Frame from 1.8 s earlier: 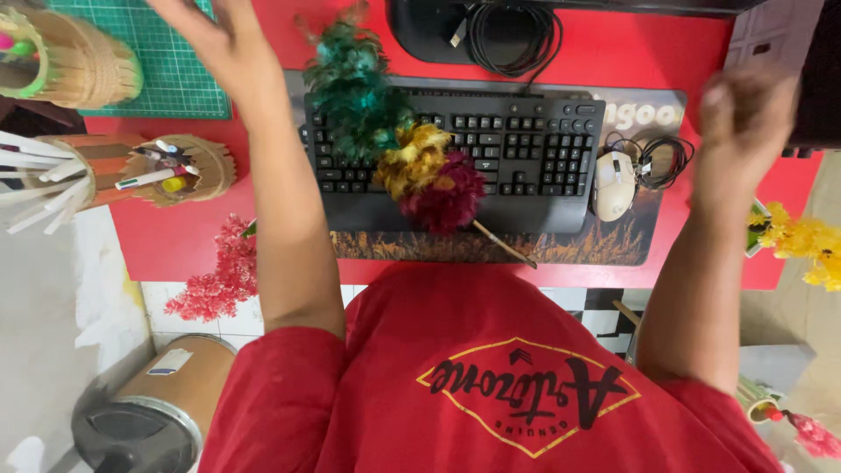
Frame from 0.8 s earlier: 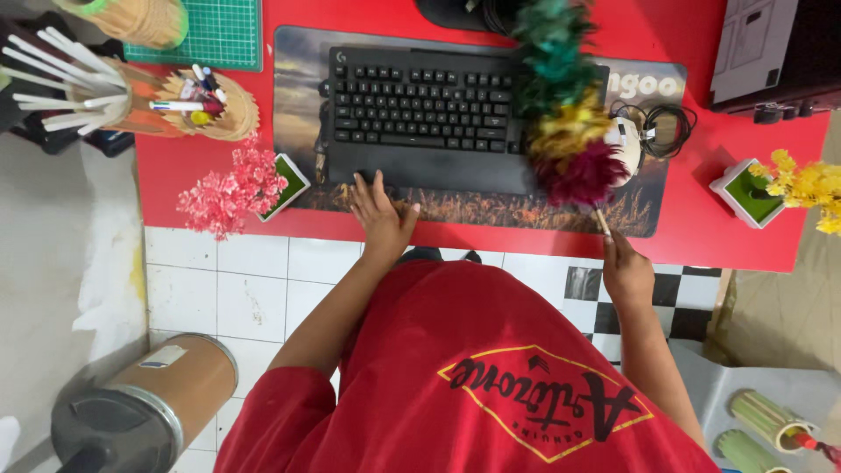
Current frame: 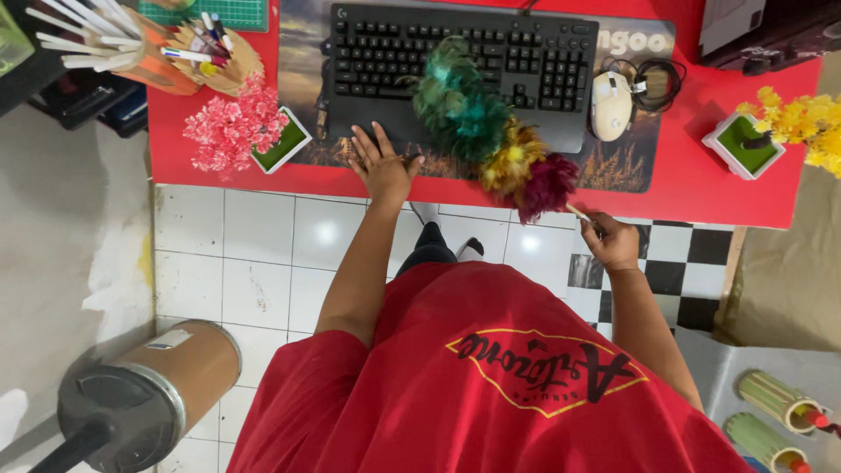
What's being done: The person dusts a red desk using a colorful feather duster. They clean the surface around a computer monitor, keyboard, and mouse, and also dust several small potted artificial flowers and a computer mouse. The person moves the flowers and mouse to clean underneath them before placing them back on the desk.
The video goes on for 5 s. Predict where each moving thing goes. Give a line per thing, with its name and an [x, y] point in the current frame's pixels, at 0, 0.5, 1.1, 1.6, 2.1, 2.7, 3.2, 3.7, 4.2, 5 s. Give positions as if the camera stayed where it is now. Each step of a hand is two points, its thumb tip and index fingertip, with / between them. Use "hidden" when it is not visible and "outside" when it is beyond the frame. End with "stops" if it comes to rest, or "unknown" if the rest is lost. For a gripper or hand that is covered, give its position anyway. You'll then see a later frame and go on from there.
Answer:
colorful feather duster: [506, 151] [554, 95] [594, 193] [626, 211] [622, 199] [600, 235] [556, 171] [474, 179] [520, 120] [419, 4]
pink artificial flowers in white pot: [254, 131] [254, 131] [254, 131] [254, 131] [254, 131] [254, 131] [254, 131] [254, 131] [375, 102] [253, 142]
white computer mouse: [610, 105] [610, 105] [610, 105] [610, 105] [584, 59] [588, 73] [610, 87] stops
left hand: [422, 159]/[369, 124] [429, 165]/[374, 125] [411, 148]/[358, 109] [511, 132]/[519, 102] [567, 95]/[585, 87] [552, 114]/[585, 100] [351, 238]/[342, 243] [339, 179]/[326, 165] [384, 148]/[348, 104] [305, 174]/[285, 152]
right hand: [581, 221]/[587, 213] [608, 198]/[609, 188] [650, 272]/[656, 286] [712, 340]/[717, 363] [666, 325]/[649, 329] [680, 323]/[684, 318] [635, 256]/[642, 250] [578, 218]/[582, 209] [563, 223]/[564, 222] [496, 90]/[504, 89]

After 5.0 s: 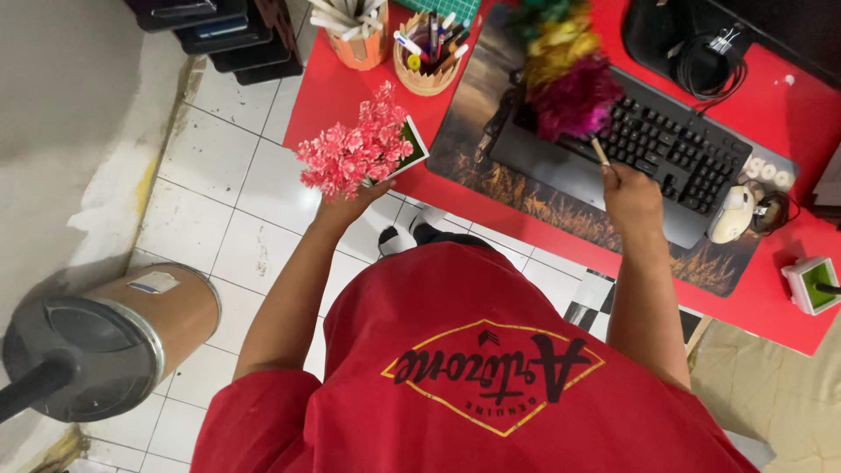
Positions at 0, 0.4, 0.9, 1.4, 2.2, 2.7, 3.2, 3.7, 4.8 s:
colorful feather duster: [559, 53] outside outside [496, 110] [429, 143] [380, 90] [469, 137] [513, 170] [455, 151]
pink artificial flowers in white pot: [372, 151] [324, 137] [292, 123] [266, 106] [196, 91] [218, 108] [212, 86] [250, 62] [246, 38]
left hand: [394, 186]/[380, 157] [388, 189]/[368, 157] [371, 182]/[357, 147] [352, 173]/[345, 143] [306, 145]/[282, 110] [317, 153]/[294, 123] [311, 140]/[293, 109] [333, 133]/[325, 107] [322, 111]/[313, 83]
right hand: [610, 169]/[614, 169] [582, 104]/[586, 106] [545, 111]/[551, 120] [522, 225]/[531, 234] [489, 249]/[489, 228] [464, 183]/[461, 161] [531, 228]/[531, 210] [563, 269]/[567, 253] [517, 244]/[519, 228]

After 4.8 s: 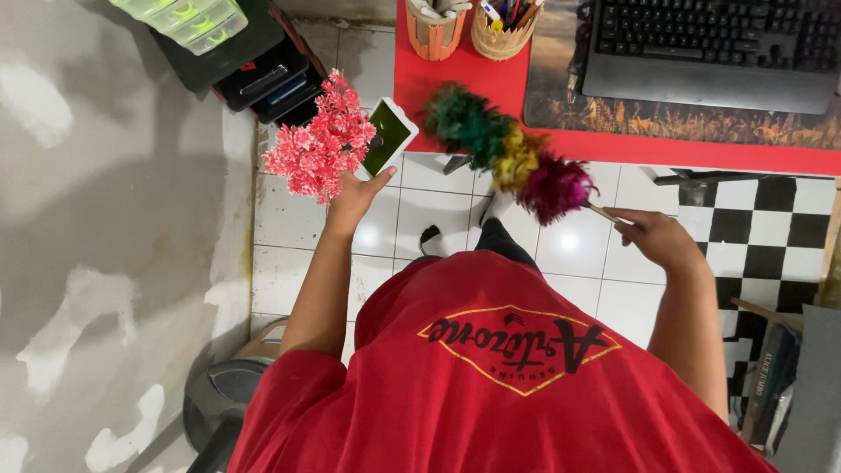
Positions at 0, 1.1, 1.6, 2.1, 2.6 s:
colorful feather duster: [515, 158] [628, 196] [661, 158] [607, 170] [564, 178]
pink artificial flowers in white pot: [344, 141] [468, 60] [472, 66] [478, 57] [478, 57]
left hand: [393, 170]/[376, 148] [455, 110]/[443, 66] [456, 115]/[441, 66] [438, 121]/[414, 65] [358, 166]/[319, 140]
right hand: [613, 224]/[607, 208] [744, 286]/[741, 268] [750, 262]/[751, 252] [717, 246]/[711, 233] [679, 230]/[676, 219]

